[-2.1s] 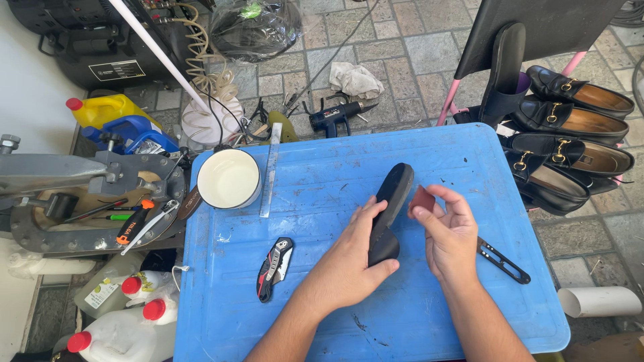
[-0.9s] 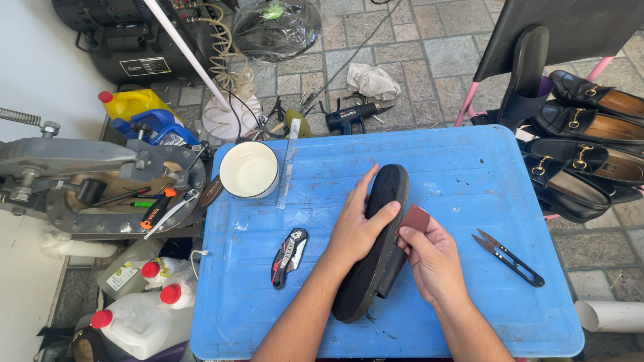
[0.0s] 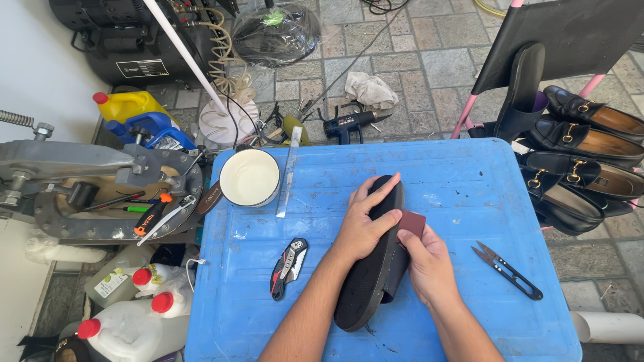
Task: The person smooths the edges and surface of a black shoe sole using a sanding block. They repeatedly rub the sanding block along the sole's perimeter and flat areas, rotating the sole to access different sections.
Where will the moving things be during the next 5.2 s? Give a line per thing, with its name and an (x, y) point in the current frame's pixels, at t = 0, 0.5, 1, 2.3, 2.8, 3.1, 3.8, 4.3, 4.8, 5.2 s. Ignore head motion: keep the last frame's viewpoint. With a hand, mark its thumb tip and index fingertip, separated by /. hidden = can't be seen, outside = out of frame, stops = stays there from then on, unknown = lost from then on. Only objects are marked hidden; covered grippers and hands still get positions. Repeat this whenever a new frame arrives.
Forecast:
reddish-brown sanding block: (412, 225) (413, 212) (412, 208) (414, 183) (410, 219) (411, 195) (412, 183) (408, 213) (412, 177) (410, 197)
left hand: (400, 216)/(397, 177) (397, 211)/(396, 175) (395, 210)/(394, 174) (397, 210)/(395, 173) (393, 208)/(393, 173) stops
right hand: (404, 231)/(398, 218) (402, 214)/(398, 206) (403, 210)/(399, 202) (407, 187)/(404, 181) (405, 227)/(397, 214) (404, 202)/(400, 196) (408, 185)/(403, 184) (400, 217)/(393, 217) (403, 177)/(397, 180) (401, 200)/(394, 197)

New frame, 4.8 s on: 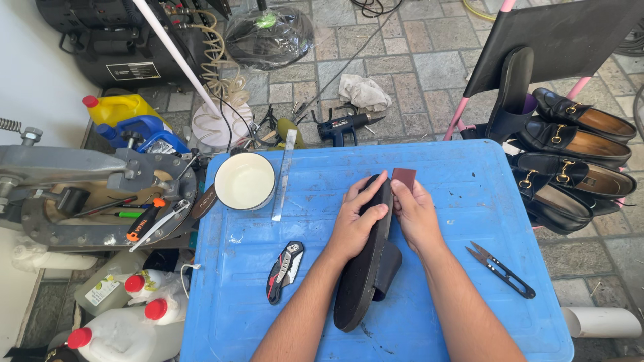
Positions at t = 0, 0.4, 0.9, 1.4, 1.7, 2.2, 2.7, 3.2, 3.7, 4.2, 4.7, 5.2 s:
reddish-brown sanding block: (404, 180) (402, 200) (403, 212) (399, 199) (401, 209) (406, 198) (408, 191) (408, 184) (408, 189) (409, 193) (405, 229) (429, 198)
left hand: (384, 210)/(384, 175) (383, 209)/(383, 175) (385, 210)/(385, 176) (380, 209)/(382, 174) (384, 208)/(384, 175) (384, 209)/(384, 175) (386, 214)/(389, 179) (387, 215)/(389, 178) (389, 215)/(389, 179) (390, 214)/(390, 180) (377, 211)/(379, 173) (365, 218)/(383, 177)
right hand: (395, 180)/(390, 183) (394, 203)/(386, 200) (397, 219)/(387, 214) (392, 205)/(384, 207) (393, 211)/(387, 216) (399, 204)/(393, 206) (399, 195)/(393, 204) (401, 186)/(393, 188) (401, 192)/(395, 196) (401, 198)/(394, 199) (400, 232)/(394, 234) (429, 204)/(405, 187)

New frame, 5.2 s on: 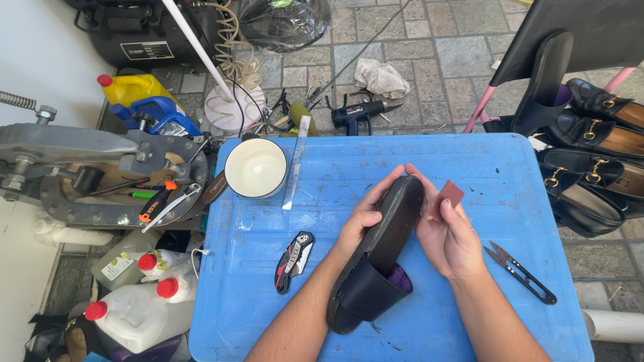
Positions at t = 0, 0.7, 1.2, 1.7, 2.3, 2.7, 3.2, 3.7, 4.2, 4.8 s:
black slide sandal: (378, 254) (391, 259) (391, 260) (407, 248) (419, 241) (419, 245) (411, 248) (373, 247) stops
reddish-brown sanding block: (450, 196) (436, 202) (437, 205) (448, 192) (471, 196) (474, 201) (463, 200) (460, 220) (428, 239) (449, 216)
left hand: (379, 214)/(400, 170) (400, 233)/(409, 179) (402, 214)/(407, 191) (419, 323)/(438, 305) outside/(355, 342) outside (422, 238)/(427, 189) (389, 220)/(395, 190) stops
right hand: (449, 202)/(424, 182) (441, 200)/(425, 207) (444, 206)/(424, 205) (455, 191)/(443, 207) (480, 189)/(465, 198) (482, 196)/(466, 196) (473, 200)/(459, 177) (446, 224)/(438, 218) (415, 240)/(425, 238) (437, 221)/(434, 216)

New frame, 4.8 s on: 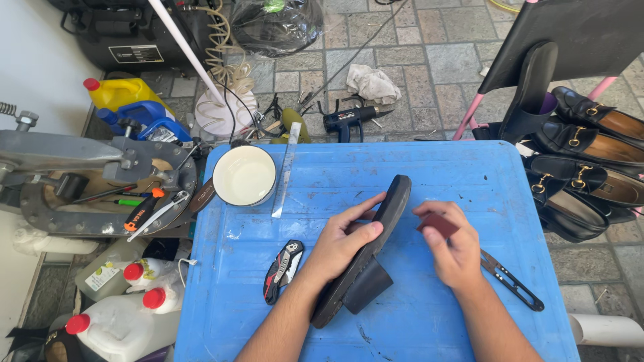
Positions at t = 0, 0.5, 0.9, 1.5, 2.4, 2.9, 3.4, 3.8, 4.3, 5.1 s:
black slide sandal: (363, 255) (369, 286) (361, 290) (362, 289) (362, 290) (364, 291) stops
reddish-brown sanding block: (437, 225) (425, 224) (415, 222) (412, 205) (408, 206) (411, 223) (412, 202) (409, 205) (410, 208) (411, 226)
left hand: (380, 229)/(383, 196) (402, 255)/(387, 191) (396, 241)/(394, 202) stops
right hand: (426, 229)/(423, 224) (431, 229)/(411, 219) (417, 226)/(398, 220) (407, 206)/(403, 209) (402, 207)/(398, 210) (401, 225)/(394, 229) (403, 208)/(396, 206) (403, 209)/(397, 212) (402, 212)/(394, 214) (405, 225)/(397, 227)

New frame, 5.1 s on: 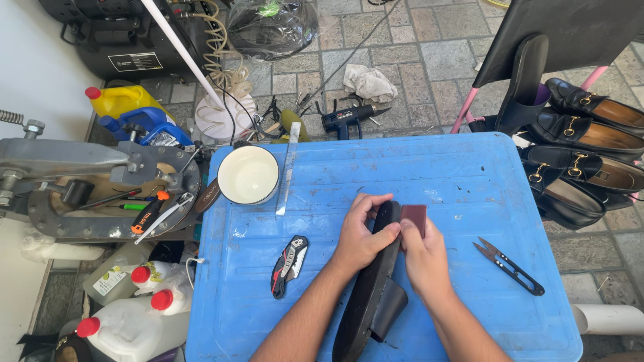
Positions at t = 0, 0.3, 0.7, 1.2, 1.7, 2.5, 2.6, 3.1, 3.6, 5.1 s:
black slide sandal: (372, 283) (374, 281) (373, 282) (373, 284) (373, 282) (369, 261) (381, 236) (396, 208) (391, 212) (388, 210)
reddish-brown sanding block: (414, 218) (412, 198) (414, 213) (413, 224) (415, 208) (443, 217) (451, 205) (436, 173) (435, 177) (411, 194)
left hand: (399, 228)/(391, 198) (399, 228)/(393, 197) (399, 228)/(393, 198) (397, 225)/(392, 198) (397, 225)/(393, 198) (383, 313)/(354, 238) (390, 290)/(364, 217) (394, 251)/(390, 186) (391, 258)/(388, 193) (388, 253)/(384, 192)
right hand: (407, 217)/(400, 220) (407, 204)/(401, 207) (407, 215)/(399, 215) (406, 225)/(396, 227) (408, 214)/(398, 216) (434, 221)/(440, 206) (444, 208)/(446, 197) (432, 187)/(428, 171) (426, 190)/(424, 177) (407, 202)/(405, 193)

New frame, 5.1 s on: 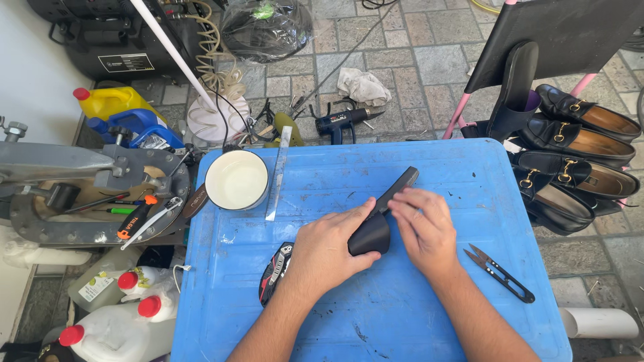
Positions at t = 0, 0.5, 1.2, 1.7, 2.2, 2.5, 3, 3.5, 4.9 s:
reddish-brown sanding block: (401, 201) (424, 173) (421, 173) (419, 176) (421, 174) (414, 182) (413, 177) (426, 174) (405, 185)
right hand: (397, 209)/(395, 200) (412, 189)/(410, 180) (411, 193)/(410, 182) (411, 188)/(411, 181) (416, 190)/(413, 183) (411, 195)/(407, 187) (414, 191)/(408, 186) (427, 181)/(425, 174) (411, 202)/(401, 186)

